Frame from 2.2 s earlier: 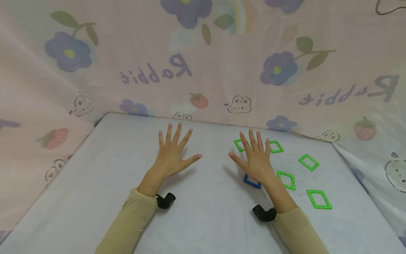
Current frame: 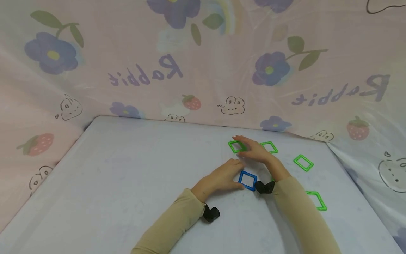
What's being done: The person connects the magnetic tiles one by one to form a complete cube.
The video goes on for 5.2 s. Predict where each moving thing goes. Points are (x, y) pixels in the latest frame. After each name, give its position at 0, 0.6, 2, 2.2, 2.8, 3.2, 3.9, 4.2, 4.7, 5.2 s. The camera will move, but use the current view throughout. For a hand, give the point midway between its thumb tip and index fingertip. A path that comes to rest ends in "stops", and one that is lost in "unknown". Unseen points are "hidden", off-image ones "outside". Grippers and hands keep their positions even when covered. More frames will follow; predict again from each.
blue square magnetic tile: (247, 181) (247, 181) (227, 173) (225, 172) (220, 169) stops
green square magnetic tile: (237, 147) (238, 147) (237, 149) (237, 150) (235, 153) (234, 158) (233, 163) stops
left hand: (247, 178) (248, 182) (228, 173) (226, 173) (221, 169) stops
right hand: (238, 146) (238, 146) (238, 146) (239, 147) (239, 151) (239, 156) (238, 163) (238, 164) (240, 159) (241, 158)

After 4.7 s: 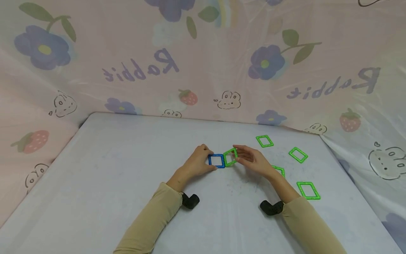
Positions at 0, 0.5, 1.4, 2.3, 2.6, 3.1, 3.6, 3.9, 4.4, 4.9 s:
green square magnetic tile: (230, 157) (231, 156) (228, 152) (224, 149) (222, 149) stops
right hand: (237, 153) (238, 152) (236, 151) (231, 147) (230, 146) (228, 146) (229, 145) (232, 144) (243, 140) (255, 136)

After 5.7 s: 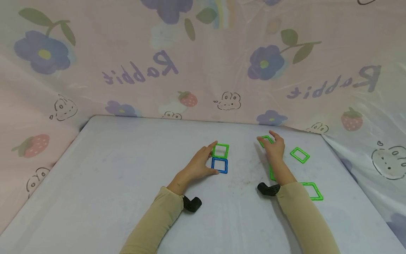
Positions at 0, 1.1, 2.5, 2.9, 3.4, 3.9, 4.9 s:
green square magnetic tile: (266, 141) (264, 143) (257, 140) (256, 139) (252, 143) (245, 148) (235, 158)
right hand: (268, 134) (268, 141) (260, 136) (259, 136) (256, 138) (250, 145) (238, 157)

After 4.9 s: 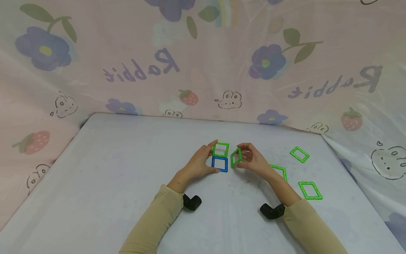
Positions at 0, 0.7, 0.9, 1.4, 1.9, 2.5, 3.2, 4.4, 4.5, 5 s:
green square magnetic tile: (236, 157) (233, 161) (233, 160) (232, 160) (231, 160) (230, 159) (230, 158) (229, 151) stops
right hand: (239, 156) (235, 160) (235, 158) (235, 156) (234, 155) (233, 155) (233, 155) (235, 150) stops

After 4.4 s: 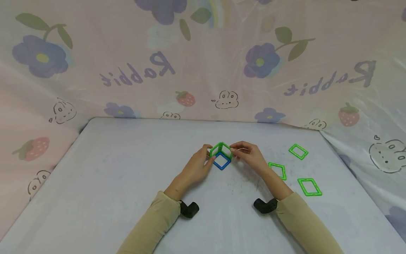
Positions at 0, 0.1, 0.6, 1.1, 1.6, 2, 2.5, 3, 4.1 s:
right hand: (233, 149) (233, 149) (233, 148) (232, 146) (233, 146) (233, 149) (241, 154) (250, 157) (267, 166)

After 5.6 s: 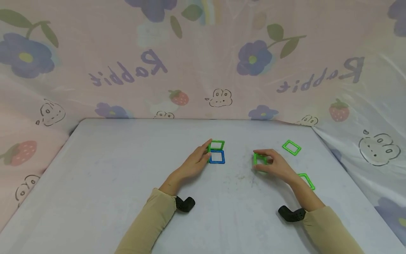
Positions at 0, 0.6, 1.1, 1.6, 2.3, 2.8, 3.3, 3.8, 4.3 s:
green square magnetic tile: (261, 161) (251, 159) (245, 156) (239, 153) (232, 152) (229, 152) (227, 152) stops
right hand: (257, 160) (249, 155) (245, 152) (241, 150) (235, 149) (233, 149) (231, 148) stops

